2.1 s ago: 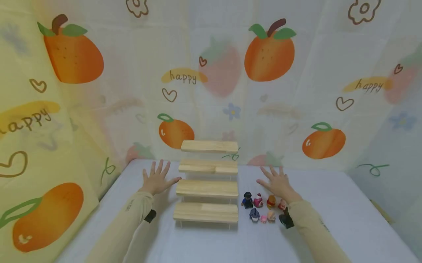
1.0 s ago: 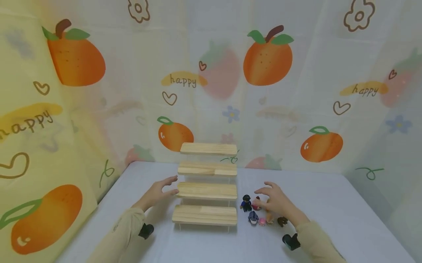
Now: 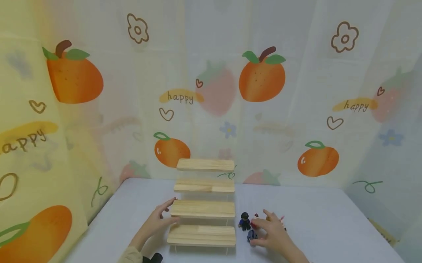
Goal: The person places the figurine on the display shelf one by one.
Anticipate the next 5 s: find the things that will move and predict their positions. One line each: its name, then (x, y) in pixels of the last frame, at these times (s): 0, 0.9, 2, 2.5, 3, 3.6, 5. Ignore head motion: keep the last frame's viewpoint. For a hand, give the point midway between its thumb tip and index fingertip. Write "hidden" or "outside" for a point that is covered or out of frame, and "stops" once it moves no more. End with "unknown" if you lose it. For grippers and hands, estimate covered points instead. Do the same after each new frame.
blue-gray donkey figurine: (252, 235) (252, 236) (253, 229) (252, 224) (252, 216) (249, 205) (228, 183)
right hand: (246, 232) (247, 236) (248, 228) (247, 220) (247, 211) (245, 202) (226, 180)

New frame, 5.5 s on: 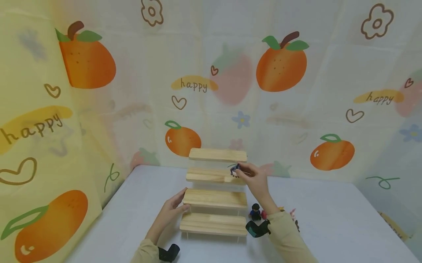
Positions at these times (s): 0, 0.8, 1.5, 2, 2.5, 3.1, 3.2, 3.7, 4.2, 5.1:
blue-gray donkey figurine: (235, 170) (215, 159) (205, 152) (201, 152) stops
right hand: (233, 167) (213, 155) (201, 149) (197, 149) (195, 148) (195, 147) (195, 147) (195, 148) (197, 149) (216, 155)

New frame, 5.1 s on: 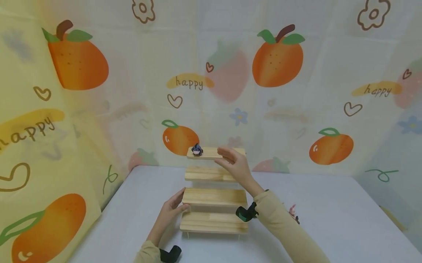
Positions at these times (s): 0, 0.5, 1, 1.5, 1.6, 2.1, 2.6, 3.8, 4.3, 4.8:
right hand: (213, 154) (225, 158) (238, 168) (248, 176) (249, 178) (249, 189) (248, 195) (249, 201) stops

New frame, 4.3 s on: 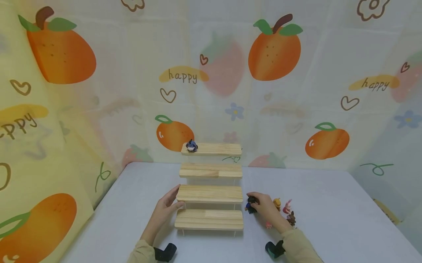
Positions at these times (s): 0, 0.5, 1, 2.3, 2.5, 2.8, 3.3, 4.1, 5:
toy man in black and blue: (251, 205) (251, 204) (251, 200) (253, 187) (251, 183) (251, 176) (249, 166) (237, 154) (225, 144)
right hand: (244, 199) (244, 198) (246, 193) (249, 179) (249, 176) (247, 169) (249, 159) (236, 147) (223, 138)

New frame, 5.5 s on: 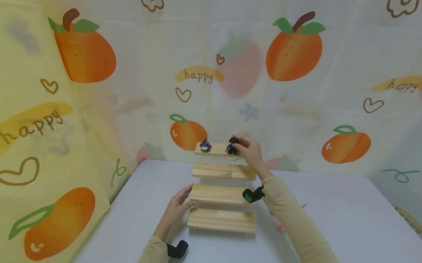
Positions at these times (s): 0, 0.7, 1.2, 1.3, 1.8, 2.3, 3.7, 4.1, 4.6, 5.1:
toy man in black and blue: (232, 146) (226, 145) (222, 145) stops
right hand: (228, 140) (222, 139) (219, 138) (218, 137) (218, 137) (218, 136) (223, 142) (233, 149) (247, 157) (257, 166)

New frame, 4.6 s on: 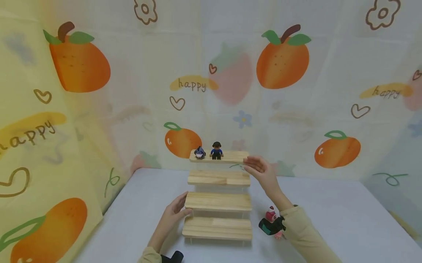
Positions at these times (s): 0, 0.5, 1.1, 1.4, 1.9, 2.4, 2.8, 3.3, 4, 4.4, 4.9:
dark pink bear figurine: (270, 214) (270, 214) (270, 214) (270, 214) (270, 214) (271, 216) (270, 216) (268, 217) (266, 213) (266, 209) (269, 200)
right hand: (241, 163) (251, 171) (259, 188) (261, 195) (264, 203) (263, 207) (264, 209) (263, 213) (261, 210) (261, 204) (265, 195)

